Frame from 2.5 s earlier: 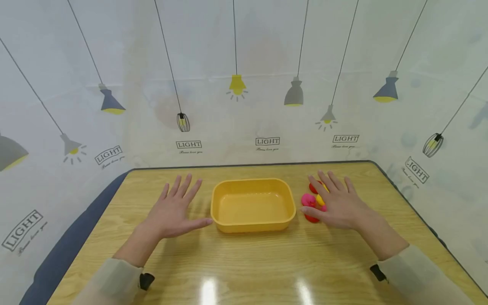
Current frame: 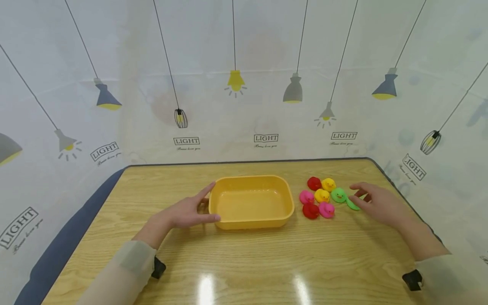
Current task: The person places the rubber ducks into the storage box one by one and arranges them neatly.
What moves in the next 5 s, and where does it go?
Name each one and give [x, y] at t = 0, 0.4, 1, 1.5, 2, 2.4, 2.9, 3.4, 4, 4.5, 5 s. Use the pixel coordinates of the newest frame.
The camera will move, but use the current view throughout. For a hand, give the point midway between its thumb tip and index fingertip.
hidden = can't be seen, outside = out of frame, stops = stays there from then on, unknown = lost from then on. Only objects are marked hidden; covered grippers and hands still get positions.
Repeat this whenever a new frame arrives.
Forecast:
green rubber duck: [352, 203] [352, 203] [354, 201] [353, 198] [325, 190] [297, 187] [268, 188] [249, 191] [233, 196] [228, 199] [227, 198]
right hand: [343, 192] [353, 198] [352, 200] [350, 196] [324, 191] [298, 187] [269, 188] [250, 191] [234, 194] [231, 197] [231, 197]

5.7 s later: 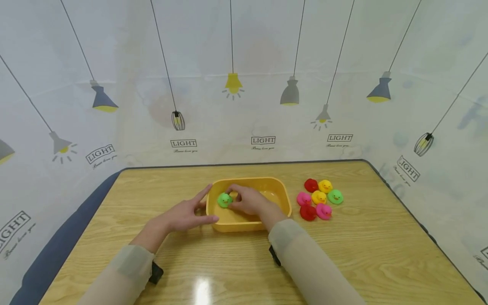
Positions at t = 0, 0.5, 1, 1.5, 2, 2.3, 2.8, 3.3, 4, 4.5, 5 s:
right hand: [228, 199] [228, 198] [229, 198] [240, 189] [284, 190] [314, 195] [336, 195] [336, 191] [332, 194] [332, 194] [333, 190]

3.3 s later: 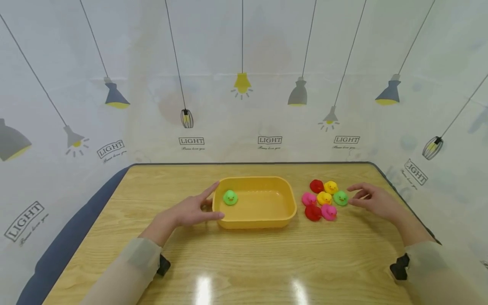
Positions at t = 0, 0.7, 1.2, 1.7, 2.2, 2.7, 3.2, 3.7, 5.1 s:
green rubber duck: [341, 198] [340, 198] [341, 198] [343, 194] [324, 189] [301, 193] [277, 193] [257, 195] [246, 197]
right hand: [342, 193] [338, 195] [337, 195] [339, 191] [322, 189] [301, 192] [278, 193] [257, 194] [248, 196]

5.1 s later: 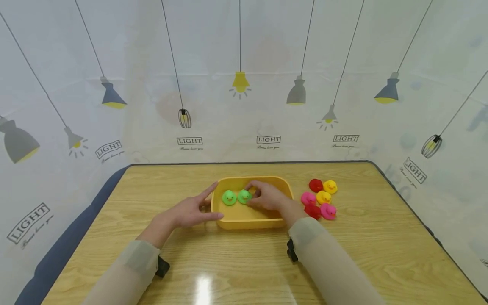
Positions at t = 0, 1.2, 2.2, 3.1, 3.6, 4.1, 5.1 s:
right hand: [247, 196] [245, 195] [263, 189] [300, 199] [322, 206] [328, 208] [328, 213]

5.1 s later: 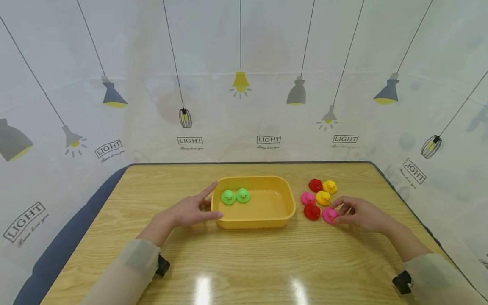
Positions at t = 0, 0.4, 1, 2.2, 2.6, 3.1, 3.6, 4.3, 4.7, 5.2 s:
pink rubber duck: [329, 215] [330, 216] [332, 213] [293, 187] [270, 187] [259, 188] [259, 191] [258, 195] stops
right hand: [328, 213] [327, 214] [328, 211] [291, 187] [270, 187] [259, 188] [258, 190] stops

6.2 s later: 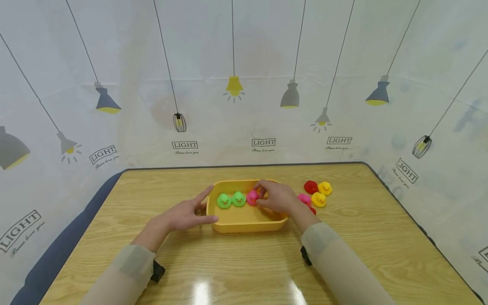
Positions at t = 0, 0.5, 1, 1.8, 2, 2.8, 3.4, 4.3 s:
yellow rubber duck: [325, 188] [325, 188] [325, 188] [325, 188] [325, 188] [324, 187] [324, 187] [316, 184]
right hand: [255, 195] [260, 184] [288, 189] [327, 196] [330, 193] [323, 185] [322, 185] [315, 183]

